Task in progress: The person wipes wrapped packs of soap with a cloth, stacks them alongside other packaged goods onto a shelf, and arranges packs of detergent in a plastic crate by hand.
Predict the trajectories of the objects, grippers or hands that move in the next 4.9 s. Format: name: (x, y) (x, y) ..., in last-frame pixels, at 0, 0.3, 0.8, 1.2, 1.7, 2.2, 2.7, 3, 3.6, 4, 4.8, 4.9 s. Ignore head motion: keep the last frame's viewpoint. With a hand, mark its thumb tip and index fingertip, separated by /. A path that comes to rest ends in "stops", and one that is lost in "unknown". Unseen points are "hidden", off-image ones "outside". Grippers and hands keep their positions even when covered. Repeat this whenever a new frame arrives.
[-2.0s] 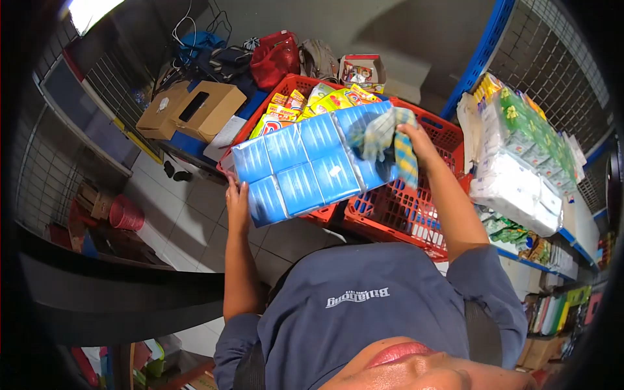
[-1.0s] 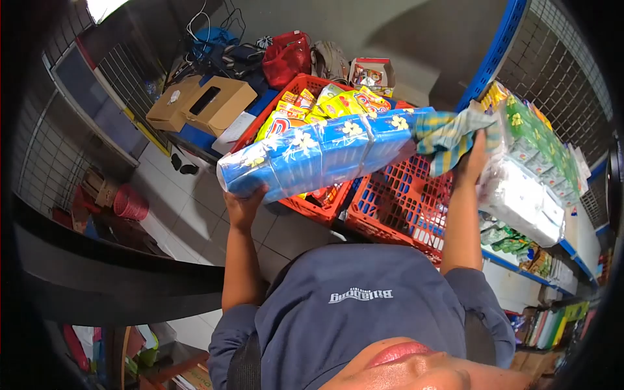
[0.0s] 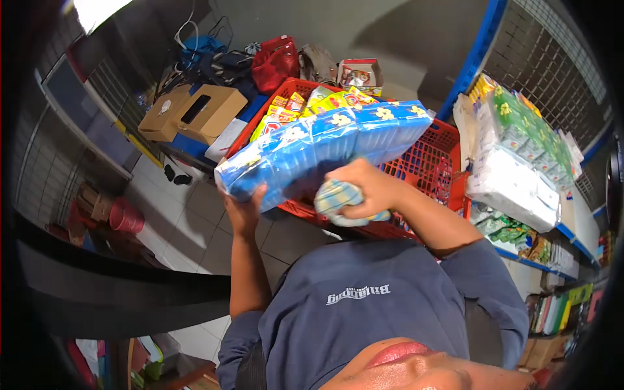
blue floral tissue multipack: (322, 148) (326, 150) (340, 163) (403, 170) (550, 143) (551, 127) (522, 112) hidden hidden hidden hidden hidden
blue and yellow striped cloth: (339, 202) (414, 212) (419, 210) (419, 210) (419, 210) (419, 210) (419, 210) (419, 210) (419, 210) (419, 210) hidden hidden
left hand: (266, 187)/(240, 167) (263, 192)/(241, 176) (263, 225)/(249, 206) (226, 298)/(244, 219) (473, 114)/(455, 77) (504, 102)/(493, 80) (510, 130)/(490, 104) (490, 209)/(488, 177) (448, 261)/(454, 238) (371, 343)/(368, 330) (386, 342)/(384, 335) (392, 339)/(391, 333)
right hand: (344, 215)/(327, 193) (411, 180)/(423, 153) (425, 149)/(429, 131) (504, 190)/(515, 156) (577, 204)/(591, 201) (569, 176)/(578, 172) (576, 194)/(589, 191) (541, 246)/(544, 230) (481, 282)/(481, 268) (432, 347)/(431, 335) (436, 350)/(435, 347) (440, 349)/(439, 347)

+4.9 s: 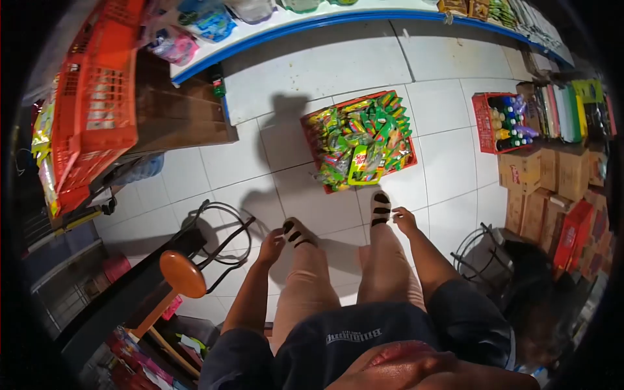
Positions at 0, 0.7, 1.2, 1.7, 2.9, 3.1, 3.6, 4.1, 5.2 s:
red crate of green packets: (360, 140) (360, 140) (355, 140) (360, 144) (339, 108) (327, 89) (310, 69) stops
left hand: (283, 239)/(282, 230) (308, 168)/(314, 167) (309, 162)/(313, 159) (316, 158)/(313, 155) (276, 120)/(278, 119) (263, 104)/(269, 102) (233, 93)/(245, 88) (283, 126)/(267, 119) (270, 152)/(249, 142)
right hand: (391, 216)/(390, 212) (415, 140)/(410, 139) (410, 138)/(411, 133) (408, 133)/(410, 133) (397, 97)/(396, 95) (387, 77)/(386, 78) (369, 51)/(374, 52) (368, 93)/(383, 80) (356, 113)/(368, 104)

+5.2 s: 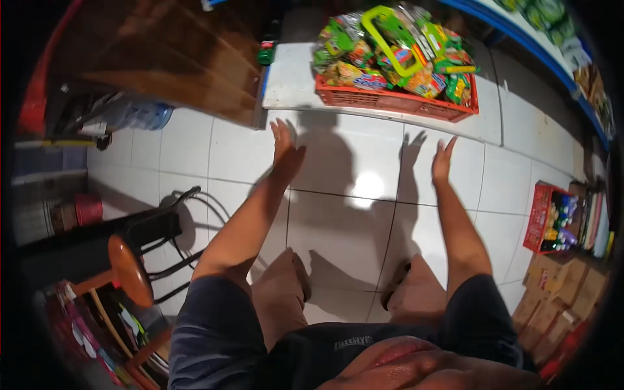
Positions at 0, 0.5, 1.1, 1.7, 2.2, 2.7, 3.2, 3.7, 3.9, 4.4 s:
stool with round brown seat: (130, 270) (130, 270) (125, 259) (291, 195) (411, 157) (411, 157) (393, 146) (314, 132) (288, 107) hidden
left hand: (301, 147)/(277, 120) (139, 288)/(109, 272) (136, 287)/(137, 290) (261, 253)/(240, 228) (369, 320)/(352, 266) (349, 358)/(340, 310) (297, 251)/(293, 204) (295, 211)/(271, 129) (310, 148)/(267, 14) unknown
right hand: (439, 141)/(453, 137) (256, 323)/(262, 313) (142, 262)/(160, 248) (362, 215)/(371, 217) (482, 276)/(473, 242) (474, 304)/(473, 246) (400, 274)/(402, 212) (338, 285)/(314, 239) (471, 234)/(448, 154) unknown

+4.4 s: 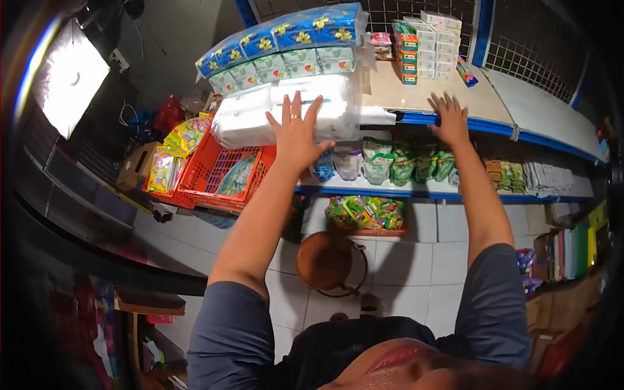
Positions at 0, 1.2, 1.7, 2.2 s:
left hand: (329, 142)/(320, 98) (326, 131)/(320, 95) stops

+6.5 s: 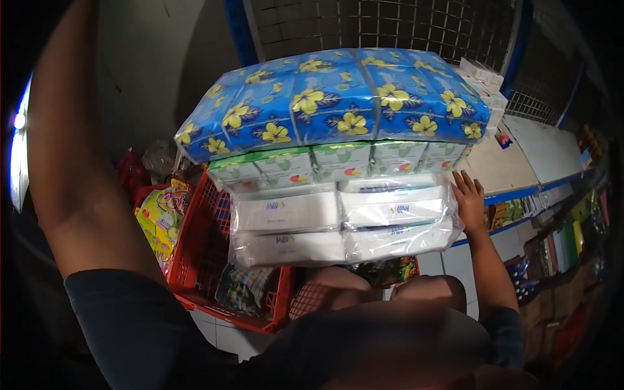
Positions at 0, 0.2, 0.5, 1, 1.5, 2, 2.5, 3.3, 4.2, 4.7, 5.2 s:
blue floral tissue multipack: (331, 100) (331, 100) (331, 100) (331, 100) (331, 100) (331, 100) (331, 100) (337, 108) (476, 55) hidden hidden

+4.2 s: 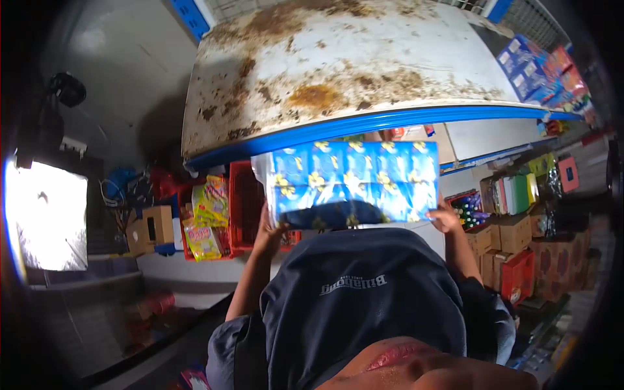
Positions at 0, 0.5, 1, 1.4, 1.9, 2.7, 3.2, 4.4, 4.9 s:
blue floral tissue multipack: (353, 183) (475, 212) (473, 55) (335, 0) (334, 4) (477, 51) (438, 19) (423, 12) (419, 5)
left hand: (289, 223)/(275, 199) (406, 227)/(415, 175) (311, 62)/(284, 17) (233, 51)/(198, 37) (252, 62)/(220, 36) (445, 22)/outside (399, 11)/outside (387, 3)/outside (372, 2)/outside
right hand: (430, 215)/(427, 186) (497, 274)/(496, 257) (546, 179)/(549, 155) (453, 33)/(461, 12) (440, 58)/(463, 29) (480, 143)/(530, 134) (463, 99)/(502, 70) (501, 100)/(519, 81) (506, 74)/(510, 61)

